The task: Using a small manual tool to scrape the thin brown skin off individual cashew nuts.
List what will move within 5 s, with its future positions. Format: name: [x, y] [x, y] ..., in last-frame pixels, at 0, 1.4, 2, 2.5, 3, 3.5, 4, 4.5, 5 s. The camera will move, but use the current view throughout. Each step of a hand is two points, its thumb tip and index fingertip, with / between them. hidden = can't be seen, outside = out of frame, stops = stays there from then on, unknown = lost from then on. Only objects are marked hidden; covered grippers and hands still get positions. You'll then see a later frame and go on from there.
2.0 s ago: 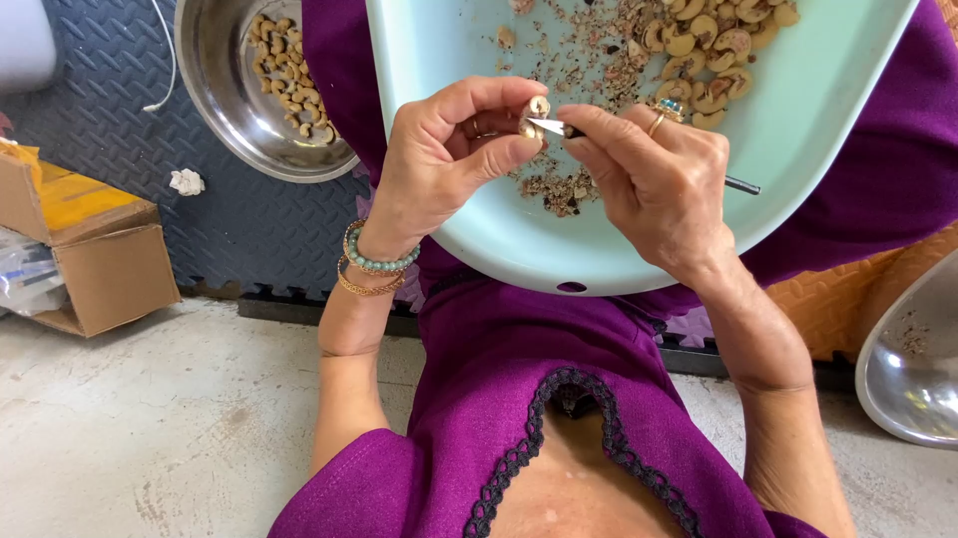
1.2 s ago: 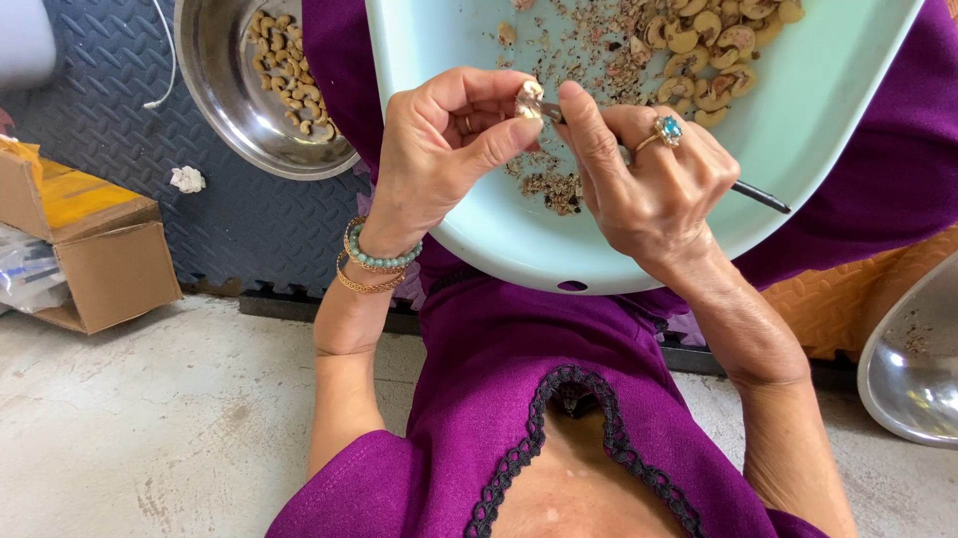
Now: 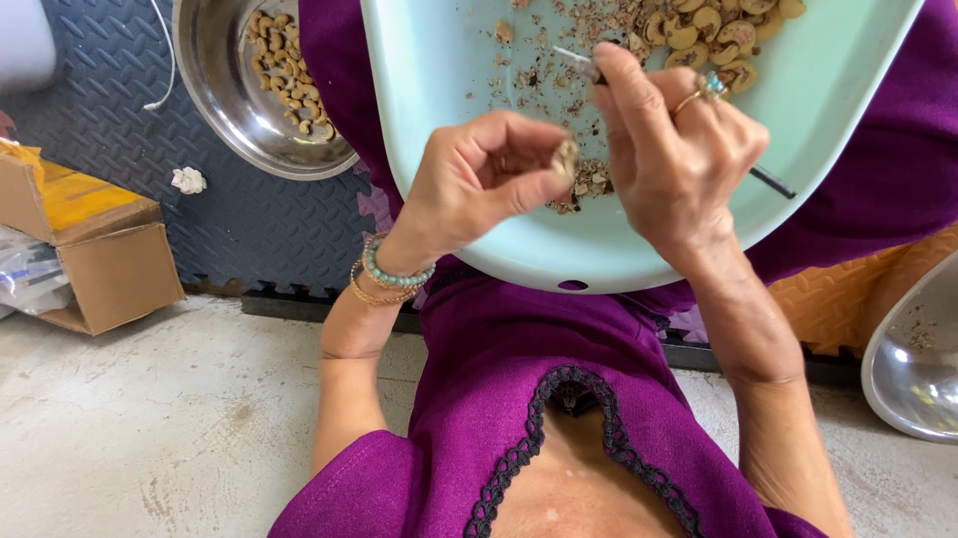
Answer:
cashew nut: [564, 158] [537, 104] [543, 118] [546, 119] [546, 119] [546, 128] [542, 126] [541, 118] [544, 110]
small black-handled scraping knife: [594, 70] [577, 133] [578, 135] [581, 133] [579, 136] [576, 140] [577, 138] [585, 137] [579, 142]
left hand: [553, 184]/[562, 135] [540, 143]/[526, 83] [544, 155]/[533, 97] [544, 156]/[541, 88] [544, 154]/[545, 86] [536, 156]/[548, 101] [535, 161]/[542, 97] [536, 153]/[543, 88] [541, 150]/[538, 84]
right hand: [601, 77]/[600, 50] [577, 141]/[574, 116] [577, 142]/[574, 117] [580, 138]/[576, 115] [580, 135]/[579, 115] [579, 129]/[579, 111] [579, 128]/[579, 110] [587, 141]/[580, 118] [578, 146]/[575, 121]

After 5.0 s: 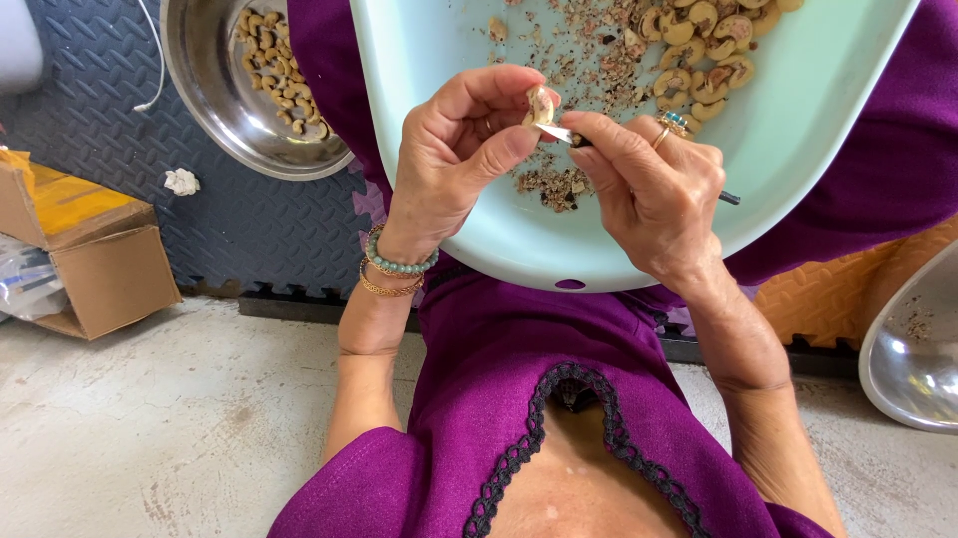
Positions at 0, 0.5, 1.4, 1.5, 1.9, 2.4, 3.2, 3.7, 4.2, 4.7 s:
cashew nut: [539, 108] [542, 114] [536, 118] [536, 119] [538, 122] [543, 122] [544, 128] [550, 124] [546, 115] [548, 114]
small black-handled scraping knife: [575, 139] [578, 131] [575, 138] [575, 137] [573, 136] [590, 123] [570, 135] [583, 130] [577, 137] [579, 137]
left hand: [537, 148]/[532, 81] [541, 158]/[541, 80] [534, 155]/[529, 98] [536, 153]/[531, 97] [536, 154]/[530, 109] [537, 155]/[539, 95] [531, 156]/[537, 115] [536, 152]/[544, 99] [537, 146]/[537, 98] [535, 145]/[532, 102]
right hand: [574, 143]/[571, 118] [580, 125]/[580, 107] [581, 132]/[575, 115] [583, 134]/[575, 117] [583, 125]/[578, 109] [587, 130]/[588, 105] [575, 133]/[572, 113] [584, 133]/[581, 108] stops

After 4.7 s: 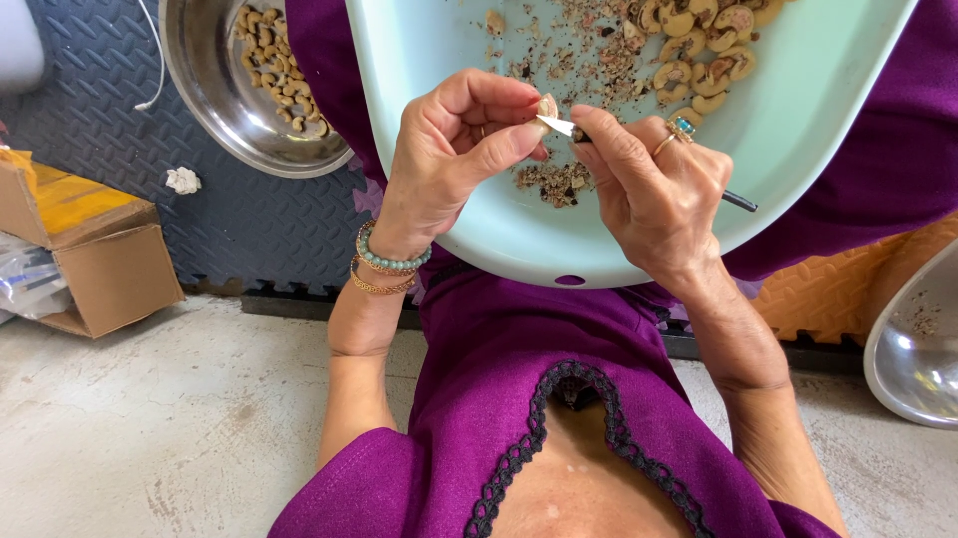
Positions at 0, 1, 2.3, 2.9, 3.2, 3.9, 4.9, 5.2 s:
cashew nut: [546, 111] [552, 111] [546, 110] [563, 152] [548, 119] [551, 130] [551, 122] [554, 116]
small black-handled scraping knife: [578, 133] [581, 134] [578, 130] [585, 105] [583, 133] [571, 122] [601, 108] [585, 127]
left hand: [533, 143]/[530, 98] [532, 140]/[538, 95] [539, 144]/[533, 102] [556, 181]/[556, 146] [543, 151]/[537, 112] [546, 152]/[543, 125] [539, 148]/[542, 111] [540, 140]/[550, 96]
right hand: [584, 131]/[581, 111] [581, 135]/[580, 114] [580, 128]/[579, 110] [588, 108]/[588, 83] [583, 132]/[582, 110] [572, 126]/[574, 100] [599, 116]/[601, 91] [585, 134]/[581, 109]

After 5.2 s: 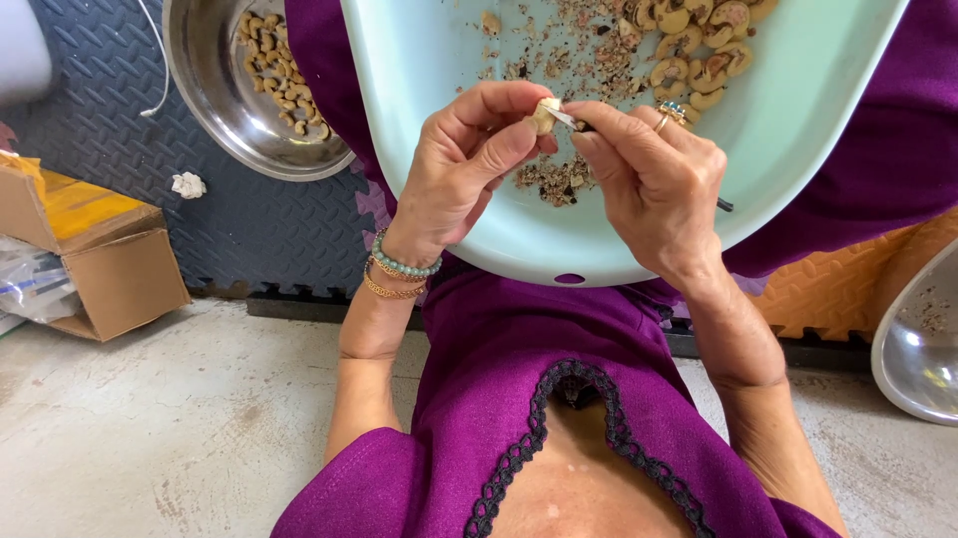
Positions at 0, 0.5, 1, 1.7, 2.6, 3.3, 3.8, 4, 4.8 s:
small black-handled scraping knife: [578, 126] [578, 120] [576, 129] [588, 105] [571, 124] [578, 144] [575, 141] stops
left hand: [531, 140]/[540, 95] [542, 138]/[549, 86] [542, 142]/[535, 92] [552, 161]/[549, 109] [543, 141]/[527, 100] [532, 147]/[531, 98] [539, 148]/[532, 97] stops
right hand: [577, 133]/[573, 108] [579, 128]/[574, 102] [579, 134]/[578, 107] [585, 109]/[586, 80] [567, 126]/[572, 103] [579, 141]/[577, 121] [575, 138]/[573, 119] stops

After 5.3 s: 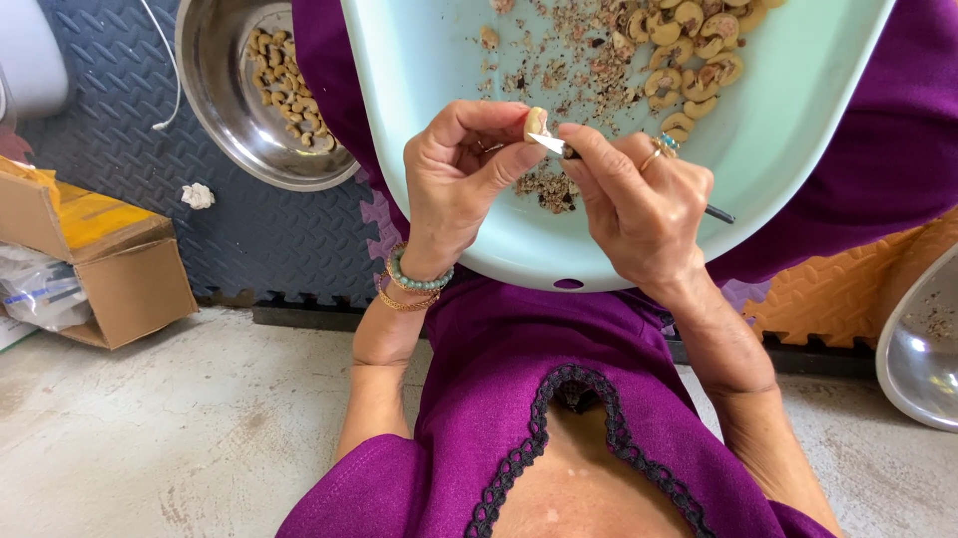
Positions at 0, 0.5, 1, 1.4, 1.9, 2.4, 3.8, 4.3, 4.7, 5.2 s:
cashew nut: [534, 124] [540, 131] [529, 126] [531, 124] [543, 145] [526, 122] [539, 129] [537, 128] [542, 125] [535, 118]
small black-handled scraping knife: [567, 149] [563, 140] [569, 142] [565, 140] [559, 113] [568, 152] [570, 134] [573, 136] [574, 137] [571, 147]
left hand: [539, 160]/[522, 114] [543, 165]/[529, 126] [532, 162]/[518, 115] [534, 159]/[517, 114] [544, 174]/[533, 140] [515, 149]/[516, 102] [537, 161]/[532, 124] [532, 163]/[531, 113] [539, 155]/[529, 105] [534, 154]/[524, 103]
right hand: [570, 146]/[567, 127] [567, 140]/[566, 118] [569, 144]/[567, 121] [568, 142]/[565, 119] [557, 117]/[559, 91] [572, 152]/[564, 131] [570, 137]/[570, 111] [571, 140]/[568, 116] [572, 143]/[568, 117] [574, 151]/[570, 126]

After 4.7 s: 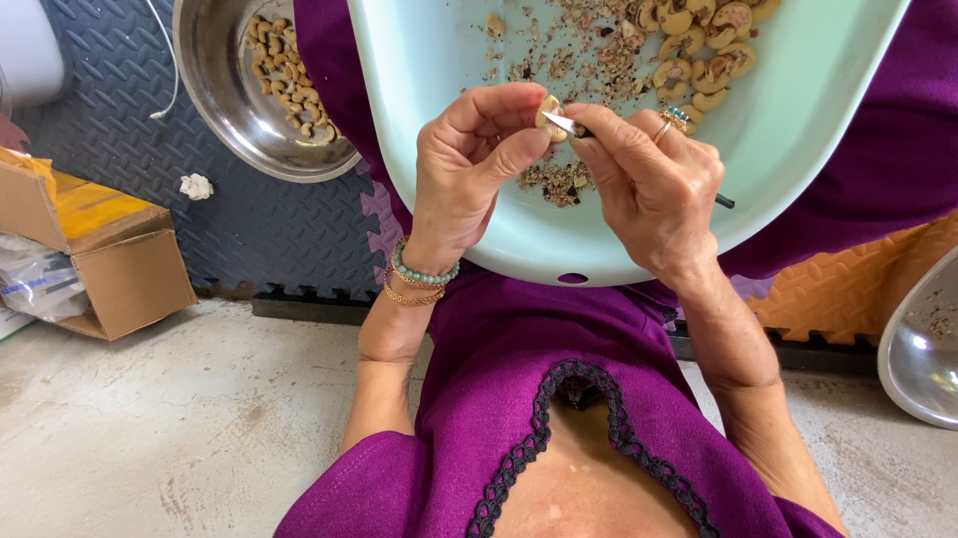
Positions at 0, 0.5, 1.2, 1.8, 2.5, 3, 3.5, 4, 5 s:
cashew nut: [548, 118] [540, 110] [540, 121] [537, 122] [531, 129] stops
small black-handled scraping knife: [579, 130] [576, 140] [578, 146] [569, 142] [571, 158] [564, 158] [567, 144] stops
left hand: [544, 149]/[534, 96] [539, 147]/[529, 95] [539, 158]/[528, 111] [536, 156]/[526, 114] [520, 153]/[522, 110] [519, 156]/[518, 115] [523, 158]/[525, 117] [519, 155]/[521, 112] [508, 152]/[522, 109]
right hand: [578, 136]/[574, 110] [580, 144]/[576, 119] [582, 149]/[575, 124] [576, 134]/[572, 117] [574, 162]/[566, 138] [568, 162]/[560, 139] [569, 140]/[566, 119] [577, 143]/[572, 122] [571, 156]/[563, 131]

